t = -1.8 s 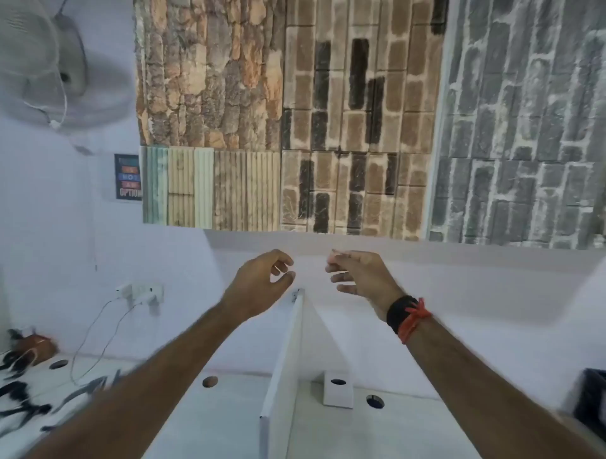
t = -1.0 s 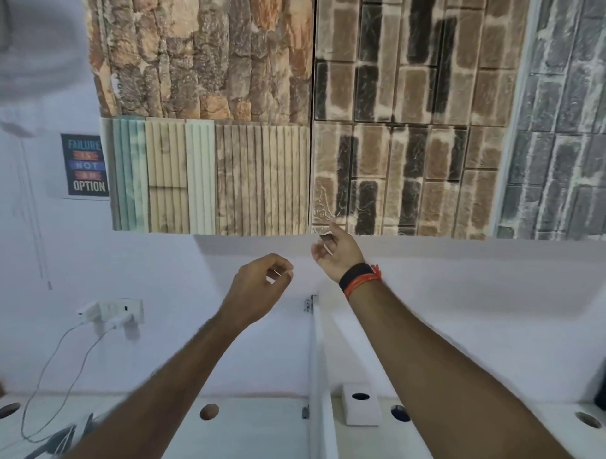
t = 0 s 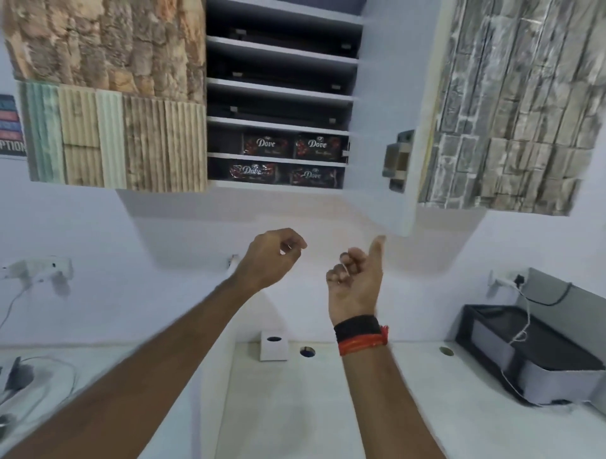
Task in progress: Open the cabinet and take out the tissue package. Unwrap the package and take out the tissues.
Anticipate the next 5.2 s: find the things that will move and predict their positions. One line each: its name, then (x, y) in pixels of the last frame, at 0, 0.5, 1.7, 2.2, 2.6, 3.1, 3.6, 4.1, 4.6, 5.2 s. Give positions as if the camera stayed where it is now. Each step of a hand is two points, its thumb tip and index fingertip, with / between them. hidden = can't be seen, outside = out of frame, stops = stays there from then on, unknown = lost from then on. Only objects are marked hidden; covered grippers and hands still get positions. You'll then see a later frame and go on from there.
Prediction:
brown brick-pattern cabinet door: (400, 114) (421, 126) (421, 126) (421, 126) (421, 126) hidden hidden hidden hidden hidden
Dove plastic tissue wrapper: (253, 172) (253, 172) (252, 174) (249, 187) (259, 266) (265, 356) (274, 373) (278, 377) (281, 416) (267, 435)
stack of white tissues: hidden hidden hidden hidden hidden hidden (279, 365) (296, 369) (318, 372) (294, 421)
left hand: (296, 248)/(304, 250) (241, 233)/(247, 232) (240, 215)/(244, 214) (246, 219)/(250, 215) (252, 275)/(263, 268) (274, 357)/(271, 361) (271, 375)/(269, 374) (271, 375)/(269, 374) (269, 413)/(268, 413) (256, 406)/(250, 407)
right hand: (374, 234)/(348, 251) (260, 204)/(256, 204) (250, 186)/(256, 167) (263, 192)/(258, 183) (271, 273)/(266, 261) (279, 360)/(278, 352) (293, 363)/(294, 361) (299, 360)/(297, 363) (323, 372)/(318, 368) (291, 393)/(302, 391)

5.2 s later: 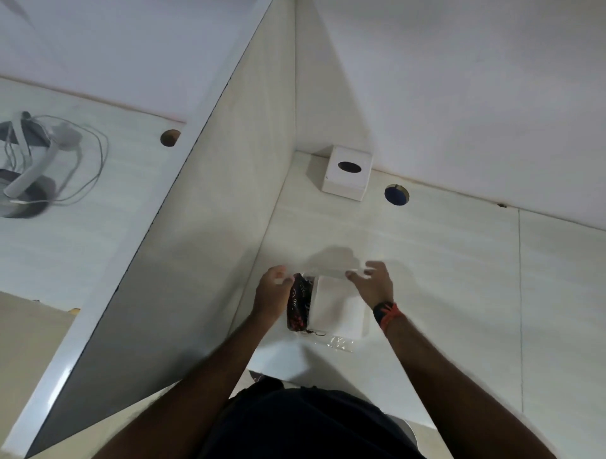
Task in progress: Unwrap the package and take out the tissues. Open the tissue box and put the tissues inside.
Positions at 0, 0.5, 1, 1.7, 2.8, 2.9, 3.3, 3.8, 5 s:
white tissue box cover with oval slot: (347, 173) (348, 164) (325, 191) (332, 233) (356, 229) (358, 227) (346, 229) (352, 232) (352, 232)
grey square tissue box base: hidden hidden hidden (313, 237) (298, 237) (302, 237) (298, 231) stops
left hand: (290, 279)/(286, 270) (289, 264)/(291, 259) (297, 229)/(303, 232) (314, 233)/(318, 229) (278, 232)/(298, 236) (284, 235)/(298, 239) (285, 231)/(287, 230) (313, 273)/(309, 286) (339, 306)/(319, 294)
right hand: (345, 273)/(364, 267) (319, 182)/(352, 165) (322, 210)/(352, 187) (333, 245)/(345, 209) (376, 230)/(356, 233) (378, 230)/(358, 231) (368, 247)/(363, 247) (365, 294)/(364, 301) (342, 317)/(355, 307)

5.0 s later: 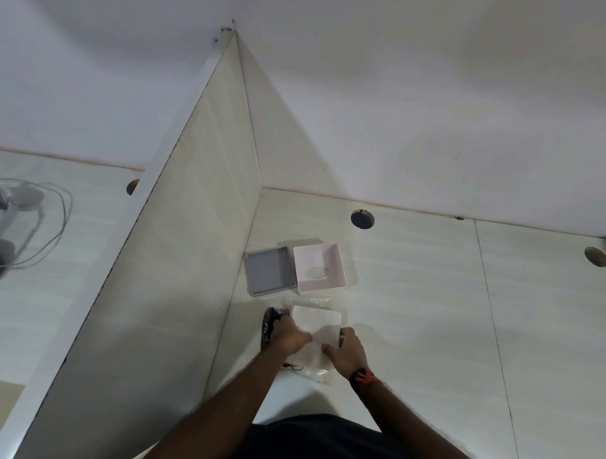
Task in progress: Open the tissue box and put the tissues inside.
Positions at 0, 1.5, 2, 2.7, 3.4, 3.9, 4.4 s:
stack of white tissues: (315, 336) (316, 319) (319, 306) (324, 260) (318, 266) stops
left hand: (318, 337)/(298, 327) (308, 299)/(295, 295) (305, 296)/(285, 280) (304, 252)/(298, 244) (296, 262)/(292, 251) (314, 289)/(306, 263) (293, 307)/(297, 273)
right hand: (323, 348)/(336, 336) (323, 320)/(321, 308) (334, 300)/(330, 299) (343, 251)/(341, 254) (337, 255)/(340, 261) (329, 262)/(332, 260) (332, 278)/(322, 252)

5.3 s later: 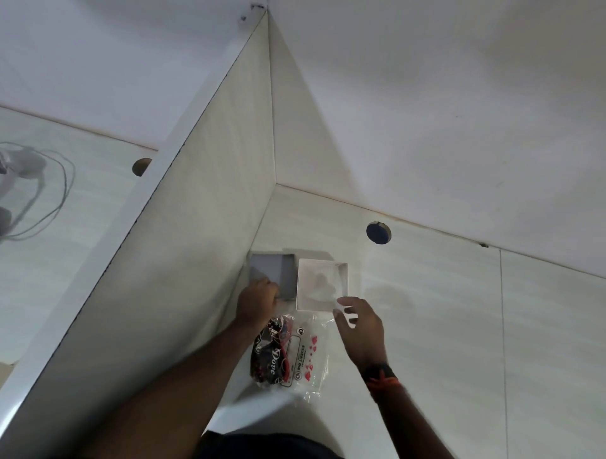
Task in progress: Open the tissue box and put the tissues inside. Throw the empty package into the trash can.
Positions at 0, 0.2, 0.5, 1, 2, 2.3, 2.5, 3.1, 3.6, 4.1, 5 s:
white tissue box cover with oval slot: (322, 285) (322, 285) (322, 285) (322, 285) (323, 292) (327, 272) (323, 287) (321, 248) (330, 211) stops
grey square tissue box base: (273, 274) (271, 265) (289, 255) (329, 280) (323, 286) (326, 290) (322, 311) hidden hidden hidden hidden
left hand: (271, 306)/(274, 302) (271, 292)/(272, 288) (267, 255)/(264, 250) (307, 277)/(307, 276) (309, 280)/(303, 287) (294, 256)/(301, 275) (304, 271)/(299, 278) (286, 285)/(284, 278) (265, 312)/(260, 301) (270, 356)/(258, 341) (248, 378)/(266, 361)
right hand: (337, 311)/(337, 302) (342, 308)/(338, 303) (333, 281)/(334, 275) (356, 283)/(354, 281) (345, 295)/(339, 296) (357, 271)/(352, 279) (352, 280)/(350, 291) (333, 257)/(336, 264) (341, 218)/(350, 230) (316, 283)/(316, 279) (325, 394)/(312, 374)

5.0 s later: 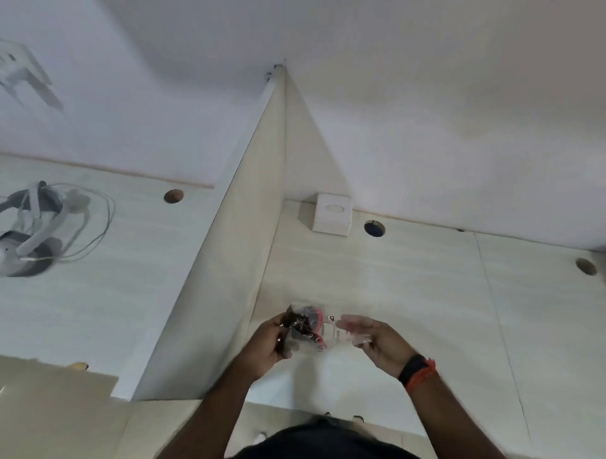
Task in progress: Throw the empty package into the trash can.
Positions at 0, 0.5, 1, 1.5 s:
Dove plastic tissue wrapper: (317, 328) (318, 365) outside outside
left hand: (290, 334)/(303, 318) (298, 359)/(306, 344) outside outside
right hand: (355, 338)/(342, 324) (361, 385)/(350, 378) outside outside

